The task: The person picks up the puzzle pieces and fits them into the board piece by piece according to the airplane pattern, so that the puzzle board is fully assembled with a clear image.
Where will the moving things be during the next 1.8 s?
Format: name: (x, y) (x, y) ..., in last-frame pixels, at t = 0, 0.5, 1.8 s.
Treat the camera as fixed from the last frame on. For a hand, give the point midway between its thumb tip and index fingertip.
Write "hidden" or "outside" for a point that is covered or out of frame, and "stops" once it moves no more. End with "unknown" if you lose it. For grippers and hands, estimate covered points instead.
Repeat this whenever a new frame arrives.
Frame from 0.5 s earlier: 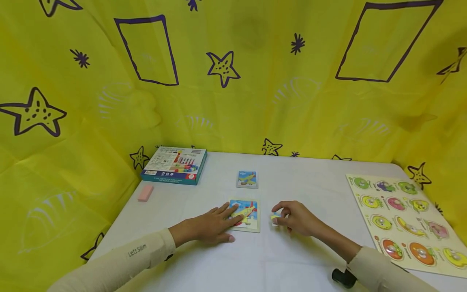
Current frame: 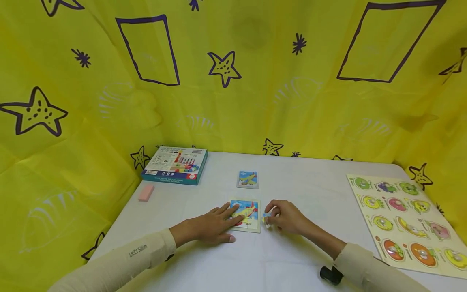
small airplane puzzle piece: (266, 218) (255, 219) (253, 221)
right hand: (269, 219) (258, 219) (260, 224)

